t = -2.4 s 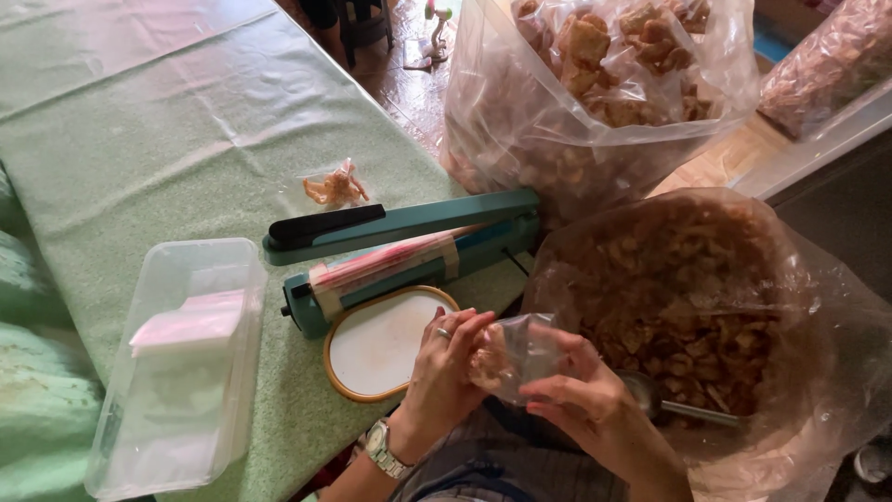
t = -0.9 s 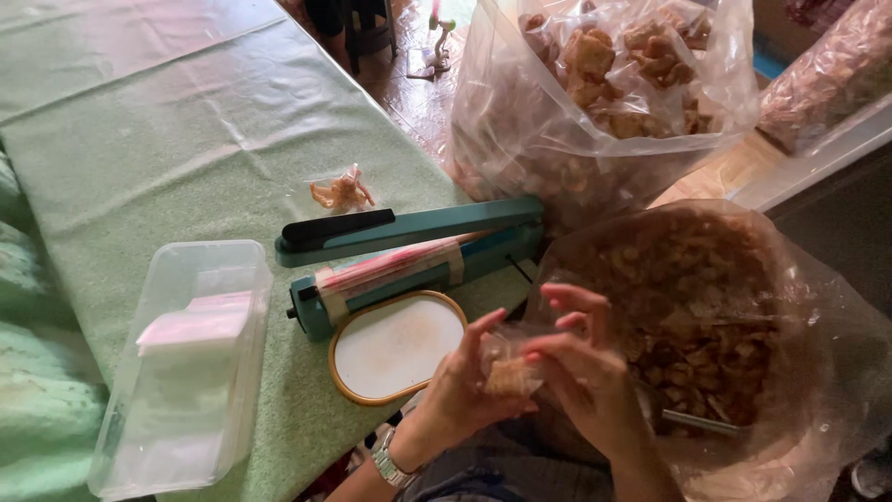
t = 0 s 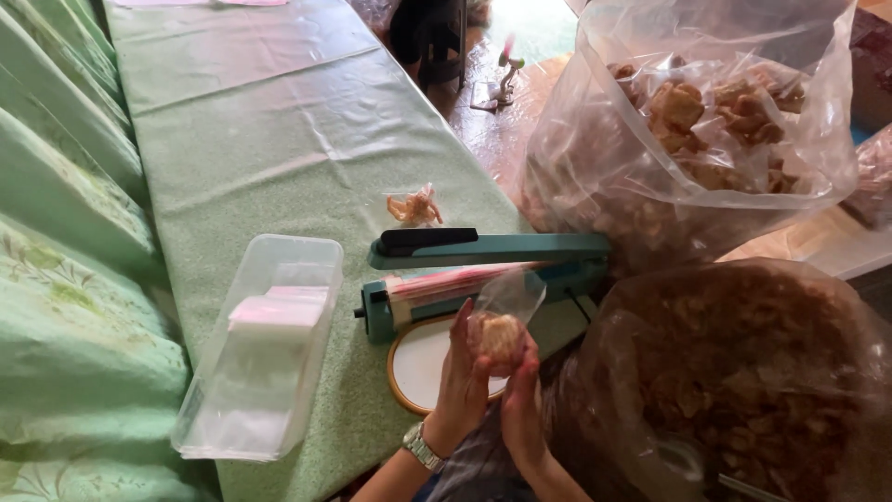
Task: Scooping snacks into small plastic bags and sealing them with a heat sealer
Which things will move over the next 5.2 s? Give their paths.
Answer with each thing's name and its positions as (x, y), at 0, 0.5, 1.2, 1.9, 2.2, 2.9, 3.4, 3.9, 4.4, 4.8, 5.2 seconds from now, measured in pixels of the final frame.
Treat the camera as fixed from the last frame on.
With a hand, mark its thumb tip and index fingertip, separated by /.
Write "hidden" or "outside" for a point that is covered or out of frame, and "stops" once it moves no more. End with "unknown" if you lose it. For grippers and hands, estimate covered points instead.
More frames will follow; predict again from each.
small clear snack packet: (502, 328) (479, 330) (511, 339) (553, 354) (525, 360) (507, 356) (474, 331) (471, 351) (495, 390) (460, 361) (449, 322)
left hand: (484, 355)/(470, 303) (448, 342)/(455, 310) (478, 374)/(475, 310) (514, 441)/(485, 340) (541, 428)/(485, 320) (501, 391)/(458, 321) (452, 322)/(458, 293) (450, 331)/(454, 328) (466, 386)/(443, 385) (429, 309)/(408, 311) (423, 279)/(405, 284)
right hand: (537, 363)/(516, 323) (517, 343)/(490, 319) (483, 383)/(541, 321) (523, 390)/(536, 364) (507, 398)/(543, 341) (531, 357)/(521, 314) (502, 325)/(505, 290) (503, 331)/(498, 312) (554, 378)/(551, 376) (474, 309)/(481, 310) (463, 283)/(464, 277)

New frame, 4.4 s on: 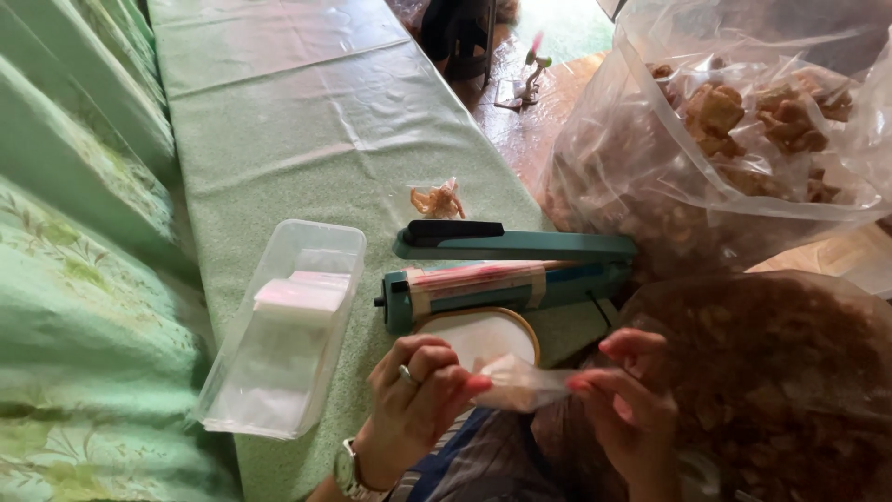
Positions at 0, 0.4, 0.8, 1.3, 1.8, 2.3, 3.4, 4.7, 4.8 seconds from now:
small clear snack packet: (514, 385) (477, 356) (467, 317) (468, 317) (471, 321) (470, 326) (472, 321) (470, 309) (469, 312)
left hand: (488, 378)/(464, 376) (448, 302)/(427, 303) (442, 272)/(424, 276) (447, 283)/(454, 274) (423, 249)/(435, 249) (416, 198)/(425, 215) (478, 306)/(471, 304) stops
right hand: (575, 376)/(572, 374) (493, 304)/(500, 306) (483, 278)/(483, 273) (489, 273)/(491, 270) (456, 172)/(450, 146) (418, 225)/(416, 203) (400, 233)/(418, 244) (454, 177)/(433, 191) (489, 164)/(452, 169)

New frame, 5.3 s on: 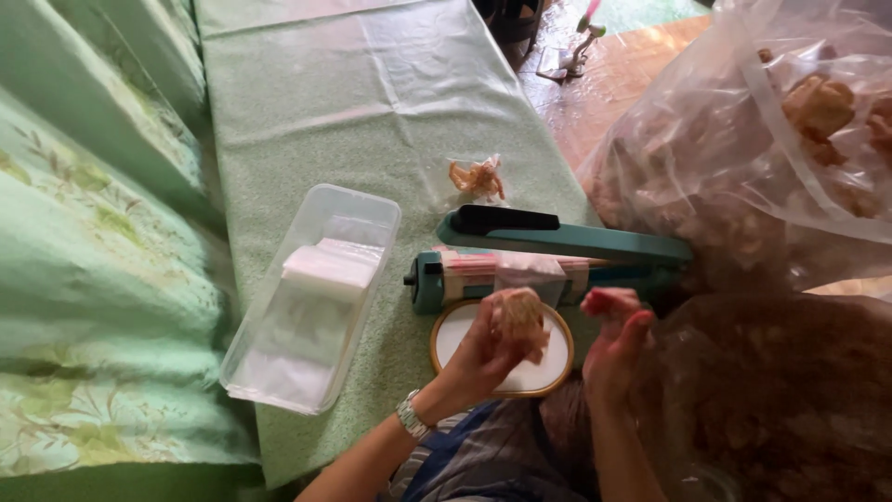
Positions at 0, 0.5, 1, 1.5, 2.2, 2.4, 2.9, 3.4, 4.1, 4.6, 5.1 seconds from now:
small clear snack packet: (524, 312) (550, 338) (562, 357) (562, 364) (545, 359) (549, 379) (566, 396) (461, 297) (503, 201) stops
left hand: (534, 345)/(524, 299) (555, 370)/(540, 327) (561, 380)/(555, 344) (560, 384)/(554, 348) (545, 374)/(549, 342) (543, 393)/(553, 365) (571, 416)/(582, 380) (479, 310)/(477, 297) (464, 168)/(431, 126) (471, 149)/(433, 90) outside
right hand: (647, 316)/(595, 296) (566, 369)/(568, 341) (567, 388)/(581, 348) (570, 395)/(581, 353) (582, 372)/(565, 347) (579, 385)/(570, 348) (591, 382)/(580, 373) (582, 401)/(570, 373) (580, 413)/(566, 397) (588, 430)/(575, 413) outside

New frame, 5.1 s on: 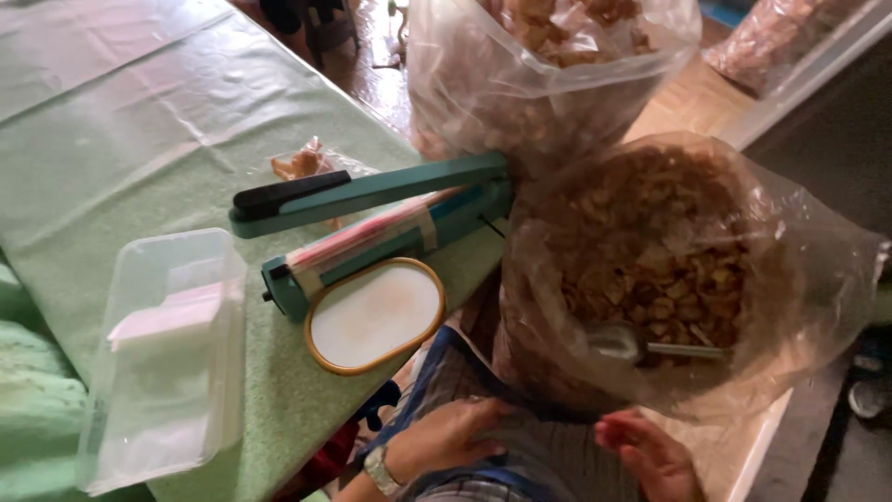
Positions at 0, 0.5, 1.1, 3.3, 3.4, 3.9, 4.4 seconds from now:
metal scoop: (630, 346) (630, 346) (630, 346) (712, 305) (715, 302) (760, 250) (705, 160)
large plastic bag of loose snacks: (665, 276) (665, 276) (665, 276) (665, 276) (665, 276) (644, 278) (656, 263)
left hand: (501, 446)/(511, 412) (470, 369)/(483, 351) (322, 326)/(302, 306) (445, 345)/(430, 315) (528, 316)/(535, 289) (568, 200)/(563, 195) (585, 118)/(571, 120)
right hand: (623, 447)/(613, 417) (707, 466)/(728, 452) (725, 405)/(726, 380) (746, 352)/(749, 338) (756, 345)/(757, 334) (802, 274)/(806, 258) (726, 177)/(728, 179)

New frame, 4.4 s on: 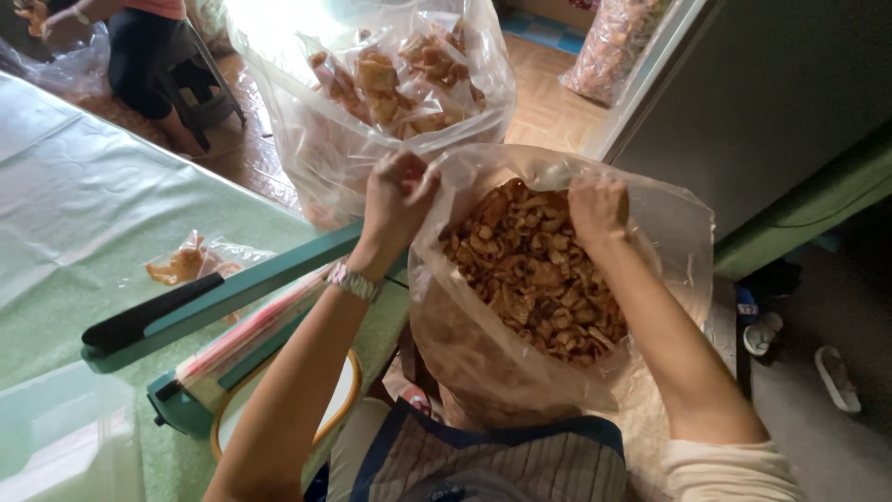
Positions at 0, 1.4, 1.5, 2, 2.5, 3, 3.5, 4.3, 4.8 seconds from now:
metal scoop: (563, 180) (553, 191) (545, 189) (533, 226) (522, 261) (588, 226) (591, 231) (554, 236) (485, 263)
left hand: (439, 173)/(429, 176) (427, 180)/(424, 189) (432, 180)/(427, 189) (433, 172)/(428, 182) (431, 165)/(427, 176) (423, 163)/(417, 175) (432, 168)/(427, 179) (436, 171)/(431, 183) (433, 156)/(426, 175)
right hand: (580, 192)/(582, 193) (575, 217)/(573, 227) (553, 205)/(552, 214) (546, 231)/(545, 237) (557, 289)/(551, 267) (605, 226)/(610, 232) (609, 244)/(615, 242) (589, 259)/(579, 260) (519, 276)/(510, 275)

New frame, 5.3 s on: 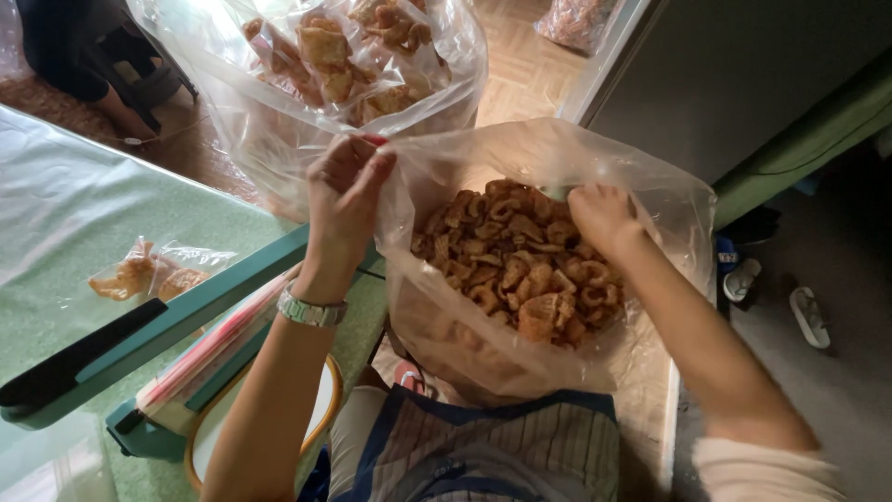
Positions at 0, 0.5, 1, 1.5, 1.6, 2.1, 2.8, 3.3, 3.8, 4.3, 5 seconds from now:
metal scoop: (559, 194) (579, 265) (576, 295) (523, 348) (512, 317) (592, 270) (571, 351) (260, 423) (294, 412) stops
large plastic bag of loose snacks: (530, 265) (531, 268) (542, 271) (554, 275) (549, 276) (526, 275) (535, 280) (523, 289) (523, 289) (546, 289) (549, 298)
left hand: (395, 151)/(384, 174) (404, 190)/(388, 171) (426, 277)/(412, 286) (458, 290)/(460, 297) (427, 263)/(436, 272) (347, 264)/(348, 266) (354, 242)/(369, 221) outside/(1, 495) (306, 349)/(292, 290) (411, 235)/(421, 183) (346, 236)/(315, 240)
right hand: (580, 208)/(590, 211) (627, 287)/(610, 267) (620, 320)/(605, 301) (566, 361)/(552, 345) (560, 343)/(549, 327) (638, 313)/(628, 290) (647, 378)/(630, 353) (343, 402)/(312, 391) (539, 310)/(532, 297) (700, 264)/(703, 267) (844, 156)/(844, 158)

